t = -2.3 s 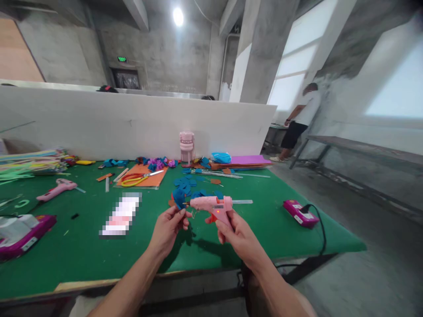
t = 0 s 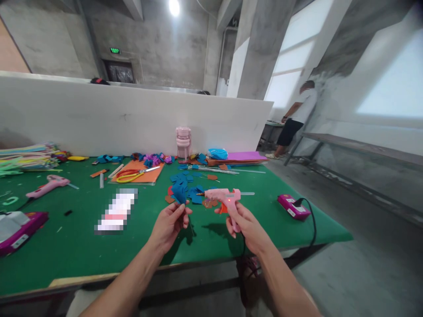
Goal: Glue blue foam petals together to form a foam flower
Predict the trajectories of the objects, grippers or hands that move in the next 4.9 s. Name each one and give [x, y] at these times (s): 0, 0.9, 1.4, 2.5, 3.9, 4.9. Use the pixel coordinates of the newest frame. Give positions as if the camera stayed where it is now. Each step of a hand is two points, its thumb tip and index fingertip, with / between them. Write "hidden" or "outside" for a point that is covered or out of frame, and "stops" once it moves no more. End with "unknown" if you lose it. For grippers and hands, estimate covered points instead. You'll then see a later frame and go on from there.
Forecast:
pink hot glue gun: [225, 197] [218, 200] [217, 199] [221, 199] [222, 197] [245, 199]
right hand: [228, 206]/[221, 202] [219, 211]/[216, 199] [220, 211]/[214, 202] [222, 209]/[217, 201] [223, 207]/[218, 201] [246, 203]/[248, 211]

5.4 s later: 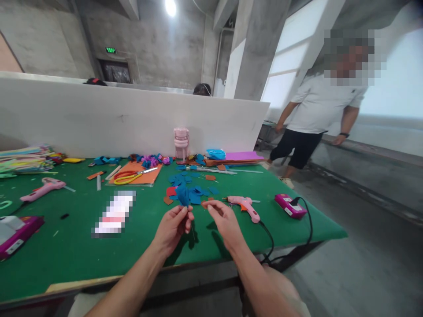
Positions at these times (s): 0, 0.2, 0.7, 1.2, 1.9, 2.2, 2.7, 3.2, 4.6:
blue foam flower: [183, 195] [182, 195] [186, 196] [184, 196] [187, 199] [189, 200] [189, 200] [190, 199] [179, 206]
left hand: [189, 207]/[192, 210] [189, 208]/[192, 209] [193, 207]/[195, 209] [191, 207]/[193, 209] [194, 212]/[192, 216] [195, 212]/[198, 214] [196, 213]/[196, 215] [195, 213]/[196, 216] [179, 211]/[182, 213]
right hand: [210, 205]/[204, 204] [198, 208]/[193, 206] [198, 208]/[194, 203] [205, 205]/[201, 201] [185, 213]/[193, 204] [189, 209]/[195, 206] [194, 207]/[196, 205] [193, 216]/[192, 205] [221, 199]/[218, 208]

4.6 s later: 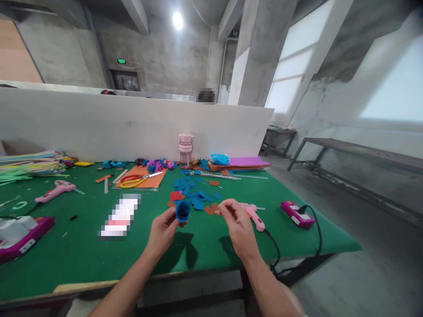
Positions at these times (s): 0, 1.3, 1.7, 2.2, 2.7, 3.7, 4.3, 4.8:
blue foam flower: [182, 210] [195, 224] [199, 223] [195, 212] [188, 225] [189, 228] [190, 227] [188, 231]
left hand: [183, 216]/[185, 218] [187, 223]/[193, 221] [191, 233]/[193, 241] [198, 226]/[199, 232] [185, 217]/[186, 217] [183, 215]/[185, 222] [183, 215]/[184, 222] [185, 217]/[184, 216]
right hand: [224, 205]/[221, 214] [206, 220]/[199, 212] [195, 245]/[196, 207] [197, 223]/[192, 220] [200, 227]/[190, 220] [201, 228]/[192, 222] [200, 228]/[193, 223] [199, 231]/[191, 227]

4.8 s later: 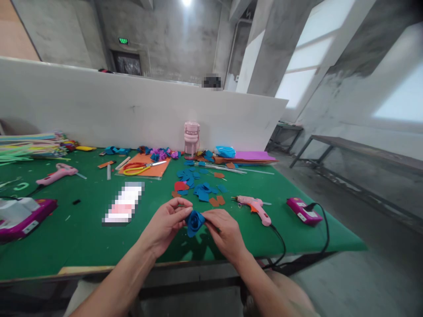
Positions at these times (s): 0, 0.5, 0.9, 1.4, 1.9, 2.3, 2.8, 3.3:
blue foam flower: [195, 222] [202, 206] [201, 210] [200, 211] [202, 206] stops
left hand: [193, 208]/[191, 207] [190, 202]/[194, 210] [197, 207]/[193, 212] [195, 205]/[194, 215] [198, 211]/[194, 216] [199, 214]/[194, 215] [199, 218]/[198, 217] [199, 214]/[196, 216]
right hand: [206, 222]/[198, 217] [214, 214]/[210, 211] [214, 215]/[208, 212] [213, 216]/[205, 212] [216, 213]/[210, 211] stops

